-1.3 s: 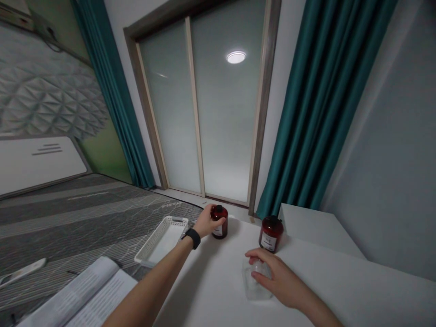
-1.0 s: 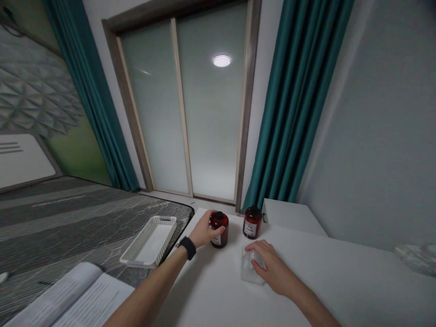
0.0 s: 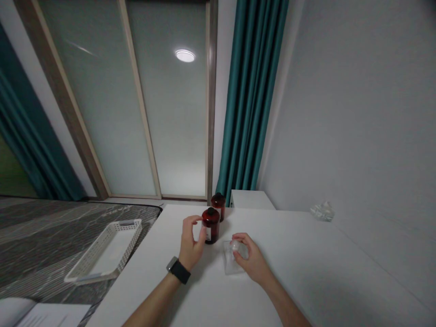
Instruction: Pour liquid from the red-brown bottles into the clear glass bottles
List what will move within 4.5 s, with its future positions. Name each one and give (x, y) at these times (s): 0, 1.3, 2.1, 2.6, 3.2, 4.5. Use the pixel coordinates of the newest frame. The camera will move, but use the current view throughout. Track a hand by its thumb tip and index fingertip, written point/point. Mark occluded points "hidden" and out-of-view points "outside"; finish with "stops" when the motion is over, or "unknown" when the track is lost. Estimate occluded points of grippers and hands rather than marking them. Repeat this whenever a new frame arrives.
clear faceted glass bottle: (235, 258) (227, 265) stops
clear bottle top with tube: (235, 245) (229, 253) stops
left hand: (203, 227)/(203, 220) (224, 277)/(225, 248) (224, 277)/(225, 247) (225, 279)/(226, 247) (225, 281)/(225, 251) (225, 281)/(225, 251)
right hand: (235, 251)/(233, 238) (229, 257)/(225, 248) (232, 257)/(233, 233) (235, 260)/(233, 234) stops

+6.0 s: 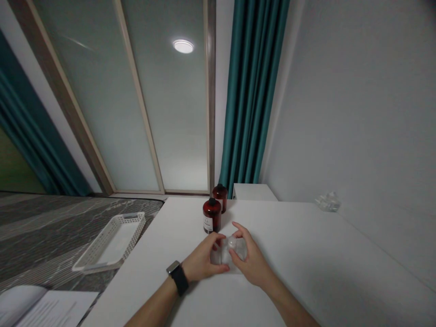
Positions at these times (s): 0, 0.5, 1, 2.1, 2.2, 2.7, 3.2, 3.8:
clear bottle top with tube: (232, 243) (238, 236) (245, 231) (248, 229) (248, 229) (248, 229) (255, 225) (248, 228)
right hand: (234, 250)/(232, 224) (236, 243)/(235, 225) (244, 233)/(249, 225) (247, 227)/(254, 224) (247, 227)/(254, 225) (247, 227)/(253, 225) (257, 222)/(259, 222) (250, 235)/(247, 226)

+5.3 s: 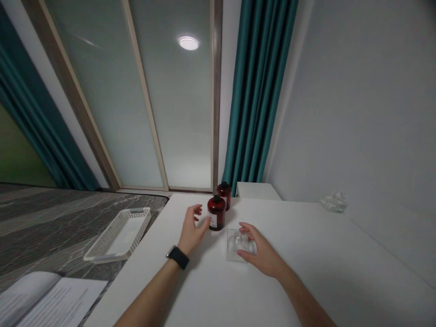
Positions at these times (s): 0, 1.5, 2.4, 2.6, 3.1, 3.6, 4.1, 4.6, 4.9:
red-brown bottle with white label: (217, 213) (211, 233) (209, 233) (209, 234) (209, 233) (210, 234) (211, 235) stops
clear faceted glass bottle: (240, 246) (220, 245) stops
black bottle cap: (217, 198) (211, 216) (209, 216) (209, 217) (209, 216) (209, 216) (211, 217) stops
left hand: (208, 216)/(203, 206) (214, 240)/(208, 217) (214, 241)/(208, 218) (214, 242)/(208, 219) (215, 241)/(209, 219) (215, 242)/(208, 219) (215, 243)/(209, 220) (217, 246)/(211, 222) (218, 246)/(211, 221)
right hand: (242, 250)/(240, 225) (244, 232)/(240, 222) (211, 217)/(214, 201) (212, 218)/(214, 205) (217, 220)/(213, 204) (211, 222)/(211, 204) (217, 222)/(217, 204) (217, 223)/(219, 205) (217, 224)/(219, 207)

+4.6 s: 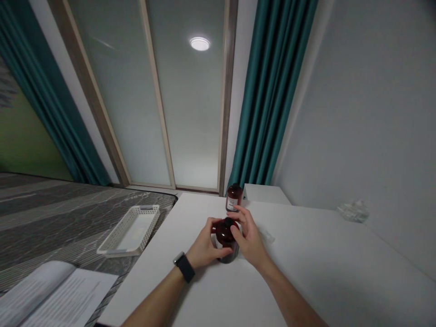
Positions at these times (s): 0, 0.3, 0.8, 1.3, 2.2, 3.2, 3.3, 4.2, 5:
black bottle cap: (228, 222) (229, 221) (229, 222) (229, 222) (234, 218) (234, 216) (235, 215) (267, 220) (279, 234)
right hand: (231, 226)/(233, 208) (231, 228)/(232, 210) (230, 228)/(233, 210) (229, 230)/(234, 210) (235, 218)/(233, 214) (234, 218)/(234, 215) (237, 216)/(234, 212) (268, 221)/(263, 218) (274, 236)/(274, 232)

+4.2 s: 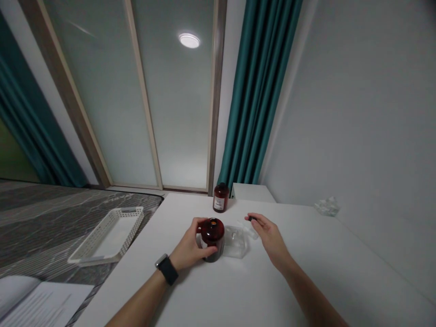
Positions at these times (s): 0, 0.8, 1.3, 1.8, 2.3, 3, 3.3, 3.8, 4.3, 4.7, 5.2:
red-brown bottle with white label: (213, 240) (213, 239) (213, 239) (213, 239) (213, 241) (210, 247) (219, 260) (253, 265) (257, 255) (255, 248) (248, 241)
clear faceted glass bottle: (236, 243) (236, 243) (236, 243) (236, 243) (236, 243) (236, 243) (236, 243) (236, 243) (233, 238) (227, 239) (216, 240)
black bottle cap: (250, 218) (261, 231) (263, 232) stops
left hand: (214, 247)/(209, 222) (214, 245)/(209, 221) (214, 245)/(210, 221) (213, 245)/(209, 221) (214, 249)/(210, 223) (195, 223)/(207, 229) (199, 223)/(207, 228) (215, 247)/(221, 230) (230, 250)/(231, 220) (226, 249)/(227, 226) (210, 248)/(213, 225)
right hand: (251, 219)/(247, 216) (258, 234)/(257, 229) (262, 234)/(262, 233) (263, 234)/(262, 229) (256, 231)/(250, 228) (208, 256)/(211, 215) (222, 272)/(220, 229) (260, 273)/(259, 240) (265, 260)/(262, 236) (264, 253)/(259, 227) (254, 237)/(253, 222)

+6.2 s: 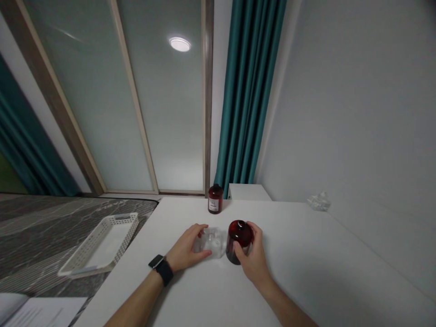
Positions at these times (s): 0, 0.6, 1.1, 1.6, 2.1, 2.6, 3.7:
red-brown bottle with white label: (238, 242) (239, 245) (239, 245) (241, 246) (244, 248) stops
right hand: (237, 240)/(247, 224) (233, 247)/(246, 223) (234, 251)/(242, 222) (234, 251)/(241, 225) (240, 252)/(246, 225) (238, 254)/(249, 228) (239, 260)/(243, 227)

